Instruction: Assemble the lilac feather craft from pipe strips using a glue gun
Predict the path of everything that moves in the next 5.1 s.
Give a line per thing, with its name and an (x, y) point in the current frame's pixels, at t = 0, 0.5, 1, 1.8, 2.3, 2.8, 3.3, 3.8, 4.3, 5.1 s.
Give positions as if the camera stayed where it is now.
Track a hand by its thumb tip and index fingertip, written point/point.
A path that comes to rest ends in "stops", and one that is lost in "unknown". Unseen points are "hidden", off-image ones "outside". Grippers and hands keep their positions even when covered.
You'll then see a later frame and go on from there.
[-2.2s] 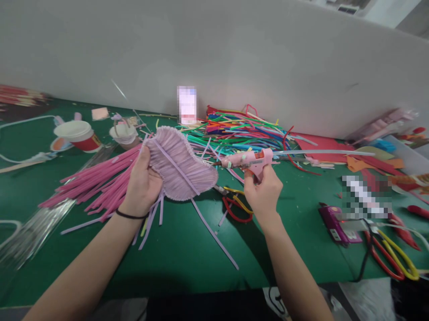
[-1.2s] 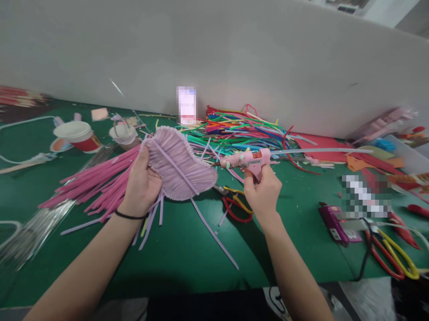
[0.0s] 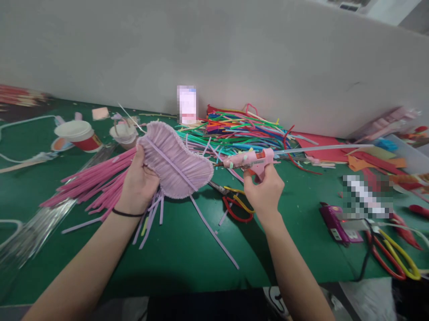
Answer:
lilac pipe-strip feather: (173, 163) (170, 163) (175, 165) (175, 167) (172, 167) (189, 178) (183, 179) (178, 181) (175, 182) (174, 184)
pink glue gun: (253, 160) (252, 164) (255, 162) (243, 170) (243, 174) stops
long lilac pipe strip: (214, 235) (214, 235) (214, 235) (214, 235) (207, 216) (285, 162) (254, 145) (250, 144) (241, 134) (238, 132)
left hand: (139, 146)/(150, 141) (139, 149)/(148, 144) (145, 150)/(154, 144) (148, 142)/(150, 146) (147, 144)/(149, 148) (175, 160)/(176, 156) (169, 168)/(179, 157) (174, 169)/(175, 161) (181, 174)/(173, 168) (173, 170)/(166, 175)
right hand: (248, 170)/(254, 167) (246, 172)/(252, 174) (247, 170)/(253, 167) (242, 173)/(251, 174) (219, 215)/(216, 219) (303, 166)/(295, 163) (284, 147)/(274, 149) (266, 144)/(267, 148) (263, 136)/(264, 141) (254, 139)/(255, 143)

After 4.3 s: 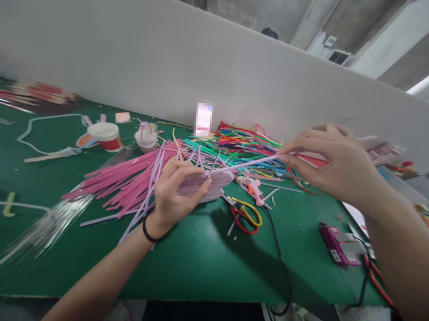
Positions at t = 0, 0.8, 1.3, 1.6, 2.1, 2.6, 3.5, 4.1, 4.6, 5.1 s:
long lilac pipe strip: (280, 156) (281, 154) (271, 143) (270, 136) (265, 133) (256, 139) (260, 143) (260, 142) (256, 138) (256, 140)
left hand: (207, 180)/(204, 174) (202, 176)/(198, 180) (197, 174)/(200, 169) (199, 173)/(200, 172) (195, 170)/(197, 165) (190, 166)/(193, 166) (191, 172)/(199, 170) (190, 172)/(199, 168) (200, 172)/(200, 163) (198, 168)/(198, 166)
right hand: (282, 157)/(281, 160) (275, 158)/(274, 161) (262, 146)/(259, 146) (257, 142)/(254, 141) (251, 137)/(244, 138) (248, 143)/(242, 143) (252, 145)/(248, 146) (253, 145)/(249, 145) (249, 141)/(238, 142) (249, 143)/(239, 142)

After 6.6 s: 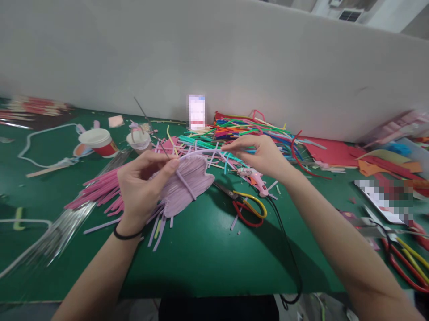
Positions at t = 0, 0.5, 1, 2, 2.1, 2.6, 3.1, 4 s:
long lilac pipe strip: (225, 152) (224, 155) (224, 156) (223, 162) (223, 162) (222, 166) (222, 167) (217, 169)
left hand: (178, 163)/(175, 161) (176, 162)/(173, 161) (176, 162)/(172, 161) (176, 163)/(173, 162) (176, 165)/(173, 163) (174, 164)/(171, 163) (173, 164)/(169, 161) (184, 162)/(183, 154)
right hand: (234, 153)/(221, 151) (229, 157)/(217, 155) (225, 161)/(215, 158) (227, 166)/(218, 163) (228, 165)/(217, 162) (226, 171)/(215, 168) (227, 171)/(216, 169) (224, 176)/(212, 171)

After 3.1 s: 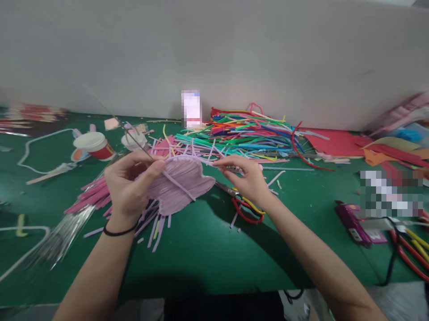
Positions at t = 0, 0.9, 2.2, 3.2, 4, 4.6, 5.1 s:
long lilac pipe strip: (217, 165) (211, 167) (208, 158) (201, 157) (212, 153) (215, 151) (219, 152)
left hand: (165, 164)/(160, 162) (176, 162)/(174, 153) (182, 178)/(178, 151) (180, 176)/(178, 161) (177, 174)/(186, 162) stops
right hand: (222, 169)/(211, 167) (220, 173)/(206, 169) (192, 155)/(181, 160) (191, 162)/(185, 166) (214, 155)/(206, 144) (217, 153)/(213, 152) (220, 154)/(218, 149)

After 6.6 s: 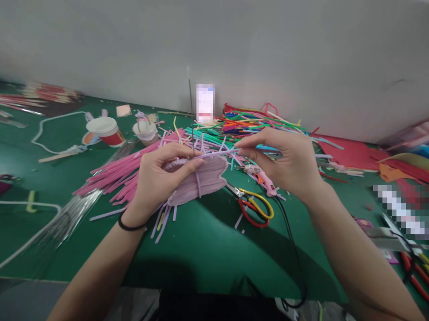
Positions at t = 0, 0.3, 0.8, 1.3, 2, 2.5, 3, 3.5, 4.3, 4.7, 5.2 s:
long lilac pipe strip: (237, 149) (235, 155) (231, 157) (225, 156) (215, 151) (216, 154) (219, 146) (221, 144) (231, 149) (233, 153) (235, 154)
left hand: (203, 160)/(203, 158) (200, 159)/(199, 160) (195, 158)/(192, 157) (188, 162)/(183, 156) (194, 163)/(194, 157) (196, 162)/(195, 157) (198, 162)/(186, 138) (194, 159)/(179, 141) (189, 157)/(182, 149) (192, 158)/(186, 148) (187, 156)/(181, 146)
right hand: (241, 149)/(235, 150) (240, 156)/(233, 156) (229, 157)/(225, 158) (226, 155)/(220, 155) (208, 155)/(196, 159) (207, 161)/(198, 162) (206, 161)/(197, 157) (205, 165)/(194, 158) (233, 150)/(226, 150) (215, 155)/(216, 155) (234, 160)/(239, 162)

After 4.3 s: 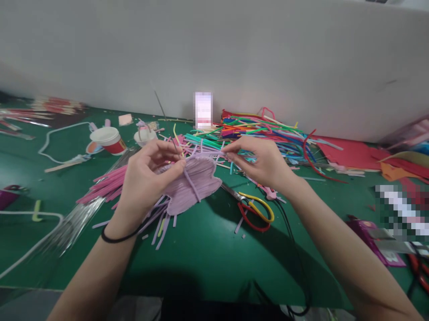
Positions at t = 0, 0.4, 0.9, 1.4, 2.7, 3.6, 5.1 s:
pink glue gun: (267, 190) (267, 190) (267, 190) (267, 190) (267, 190) (262, 178) (246, 168)
long lilac pipe strip: (227, 154) (230, 158) (232, 159) (234, 162) (238, 167) (244, 155) (239, 155)
left hand: (188, 163)/(180, 156) (191, 164)/(185, 155) (186, 163)/(179, 153) (189, 168)/(183, 159) (179, 168)/(173, 159) (187, 173)/(182, 164) (187, 166)/(184, 166)
right hand: (230, 155)/(223, 156) (212, 161)/(213, 160) (232, 165)/(236, 166) (218, 172)/(218, 165) (266, 183)/(268, 189) (255, 187)/(272, 189) (239, 175)/(247, 187)

